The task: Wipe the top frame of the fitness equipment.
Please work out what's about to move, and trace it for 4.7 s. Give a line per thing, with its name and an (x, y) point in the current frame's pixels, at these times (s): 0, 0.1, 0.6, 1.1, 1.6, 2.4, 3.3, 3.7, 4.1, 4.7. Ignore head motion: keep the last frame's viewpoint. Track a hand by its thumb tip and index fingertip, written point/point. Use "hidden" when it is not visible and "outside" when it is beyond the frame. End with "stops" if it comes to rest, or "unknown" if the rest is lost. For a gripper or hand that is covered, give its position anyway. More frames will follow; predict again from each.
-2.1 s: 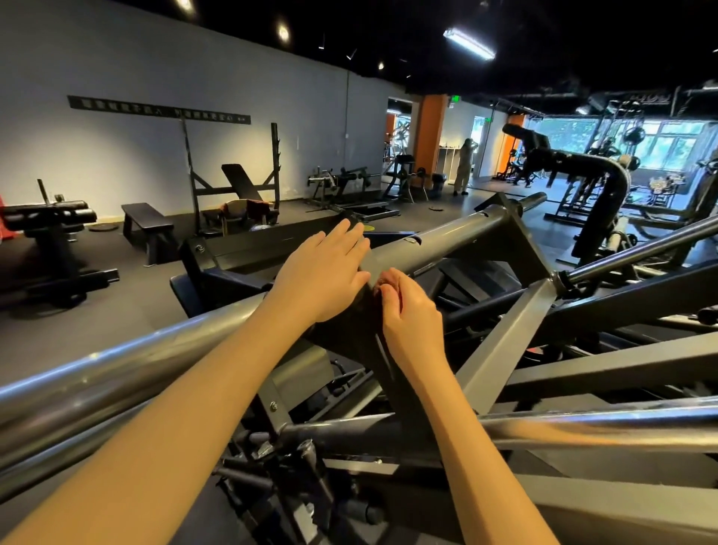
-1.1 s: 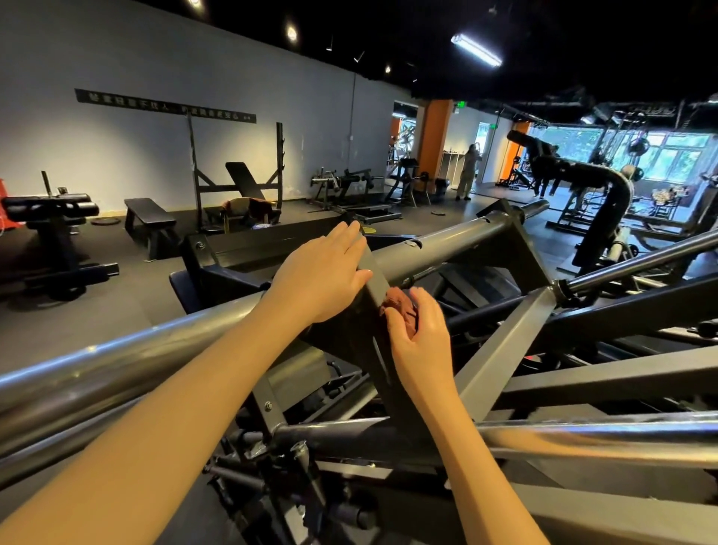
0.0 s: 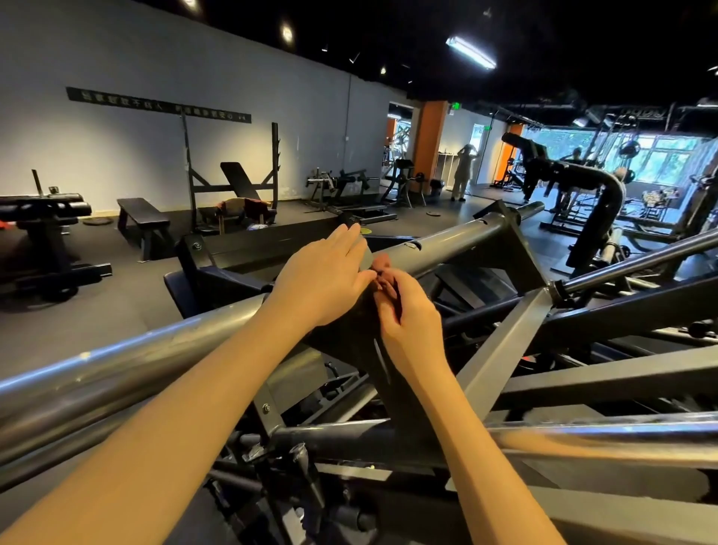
reddish-brown cleaning cloth: (383, 273) (397, 305) (404, 328) (406, 350) (412, 349) (390, 305) (393, 313) (406, 335) (405, 336) (413, 374)
left hand: (373, 264)/(367, 226) (372, 264)/(366, 227) (370, 262)/(366, 227) (369, 264)/(365, 230) (370, 263)/(366, 228) (371, 265)/(367, 228) (373, 266)/(366, 230) (373, 268)/(368, 229) (374, 268)/(369, 232) (395, 386)/(401, 336)
right hand: (377, 293)/(378, 269) (397, 336)/(393, 305) (403, 362)/(396, 326) (402, 385)/(399, 341) (405, 379)/(406, 339) (380, 338)/(387, 300) (386, 339)/(394, 299) (397, 358)/(402, 320) (396, 364)/(402, 329) (406, 386)/(407, 363)

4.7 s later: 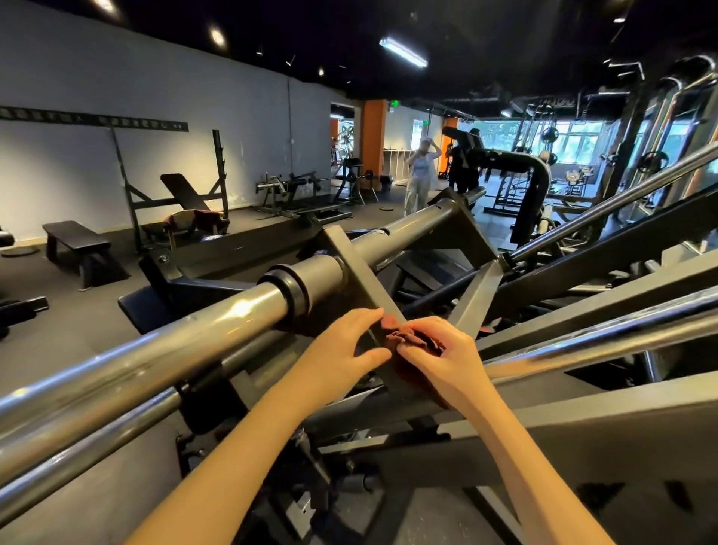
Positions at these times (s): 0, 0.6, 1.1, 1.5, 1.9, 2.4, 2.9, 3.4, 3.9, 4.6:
reddish-brown cleaning cloth: (402, 335) (371, 396) (370, 373) (369, 337) (368, 329) (368, 331) (373, 330) (367, 325) (368, 333) (369, 320)
left hand: (388, 347)/(386, 306) (355, 376)/(353, 370) (360, 356)/(362, 346) (358, 326)/(342, 319) (356, 322)/(345, 303) (356, 318)/(347, 312) (366, 326)/(356, 306) (354, 314)/(351, 306) (359, 320)/(353, 313) (354, 306)/(349, 302)
right hand: (397, 346)/(396, 326) (382, 400)/(375, 368) (390, 369)/(385, 347) (401, 348)/(393, 319) (404, 347)/(394, 316) (403, 349)/(393, 317) (402, 349)/(392, 318) (401, 351)/(393, 320) stops

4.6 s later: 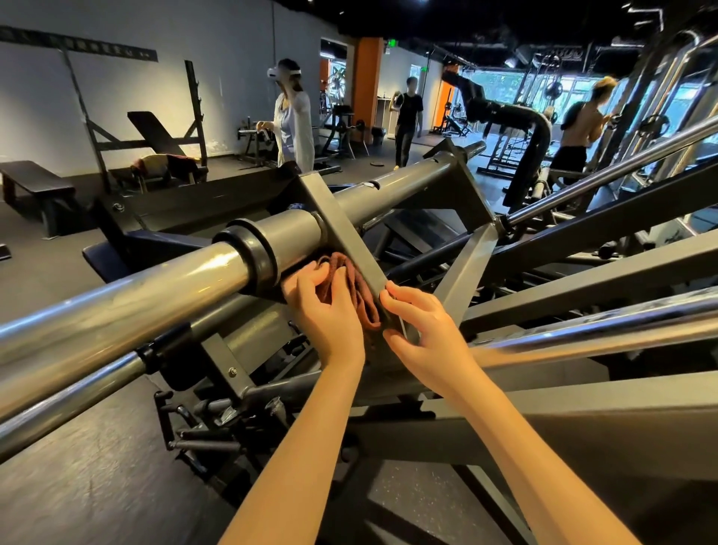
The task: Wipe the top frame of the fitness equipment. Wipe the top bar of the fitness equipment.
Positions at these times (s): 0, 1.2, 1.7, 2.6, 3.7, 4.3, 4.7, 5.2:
reddish-brown cleaning cloth: (351, 289) (376, 329) (376, 337) (385, 396) (371, 316) (331, 313) (244, 299) (193, 299)
left hand: (334, 273)/(327, 267) (369, 309)/(362, 305) (364, 316)/(358, 310) (370, 367)/(355, 358) (359, 297)/(351, 288) (333, 292)/(319, 283) (227, 212)/(217, 204) (174, 231)/(174, 229)
right hand: (385, 329)/(379, 287) (404, 348)/(383, 295) (405, 352)/(383, 296) (398, 354)/(388, 295) (397, 350)/(384, 295) (393, 338)/(383, 294) (294, 271)/(278, 227) (265, 263)/(256, 217)

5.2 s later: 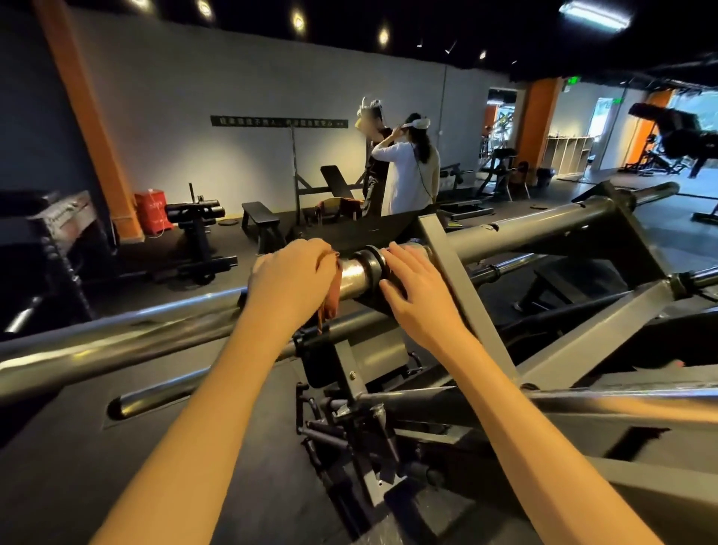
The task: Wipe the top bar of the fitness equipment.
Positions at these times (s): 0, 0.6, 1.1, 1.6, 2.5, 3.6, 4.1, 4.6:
reddish-brown cleaning cloth: (331, 294) (355, 300) (353, 306) (347, 313) hidden (235, 268) (200, 274) (187, 367)
left hand: (328, 249)/(329, 249) (353, 247)/(342, 261) (354, 250)/(344, 257) (348, 252)/(341, 256) (330, 264)/(321, 265) (283, 285)/(278, 279) (248, 300)/(243, 287) (166, 313)/(167, 296)
right hand: (381, 279)/(381, 246) (386, 285)/(386, 244) (377, 287)/(374, 245) (378, 288)/(374, 248) (374, 289)/(374, 249) (295, 280)/(285, 272) stops

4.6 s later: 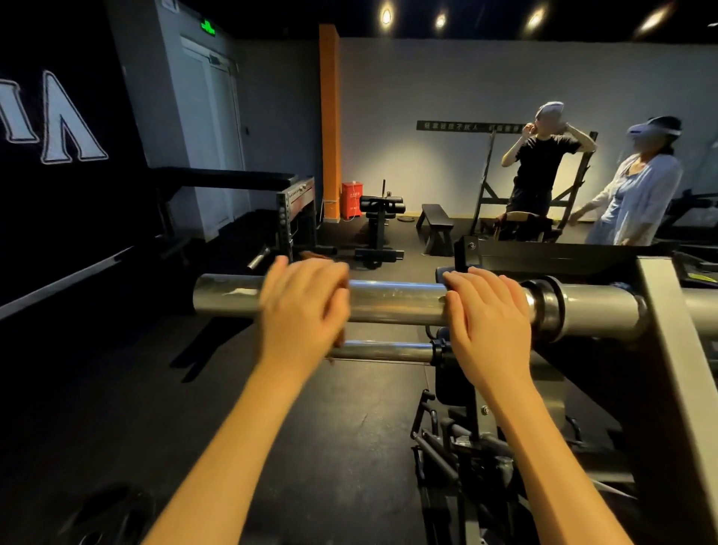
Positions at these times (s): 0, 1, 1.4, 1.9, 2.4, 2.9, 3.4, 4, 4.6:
reddish-brown cleaning cloth: (339, 337) (280, 269) (275, 276) (240, 292) (248, 271) (254, 263) (265, 260) (325, 295) (288, 297)
left hand: (336, 287)/(341, 273) (298, 281)/(296, 268) (276, 278)/(277, 264) (226, 275)/(230, 259) (250, 279)/(251, 265) (271, 284)/(273, 267) (288, 284)/(289, 264) (310, 270)/(310, 231) (245, 285)/(256, 270)
right hand: (453, 290)/(448, 276) (450, 292)/(447, 278) (450, 294)/(448, 280) (338, 282)/(345, 287) (340, 285)/(345, 284) (338, 287)/(345, 279) (339, 287)/(345, 278) (333, 285)/(326, 249) (293, 302)/(303, 278)

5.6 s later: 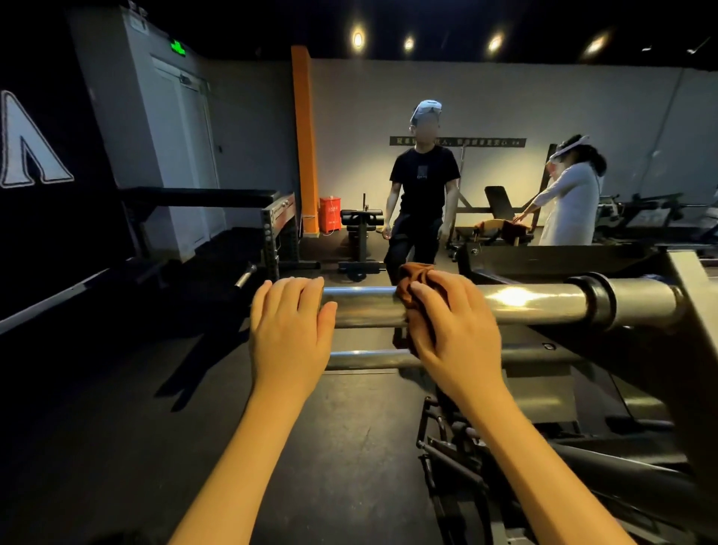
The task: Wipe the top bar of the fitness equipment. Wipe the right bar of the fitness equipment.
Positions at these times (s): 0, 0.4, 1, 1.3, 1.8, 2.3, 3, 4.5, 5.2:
reddish-brown cleaning cloth: (412, 288) (411, 284) (361, 288) (361, 289) (326, 291) (325, 267) (355, 284) (443, 285) (502, 316)
left hand: (324, 299)/(316, 286) (325, 300)/(320, 287) (299, 302)/(319, 285) (285, 297)/(310, 289) (273, 293)/(301, 290) (289, 273)/(295, 283) (424, 300)/(441, 283) (561, 296)/(608, 278) (591, 342)/(623, 292)
right hand: (416, 309)/(420, 283) (404, 318)/(411, 284) (351, 315)/(365, 282) (349, 306)/(370, 282) (319, 303)/(339, 279) (314, 281)/(326, 267) (346, 299)/(356, 291) (433, 299)/(450, 262) (490, 328)/(494, 303)

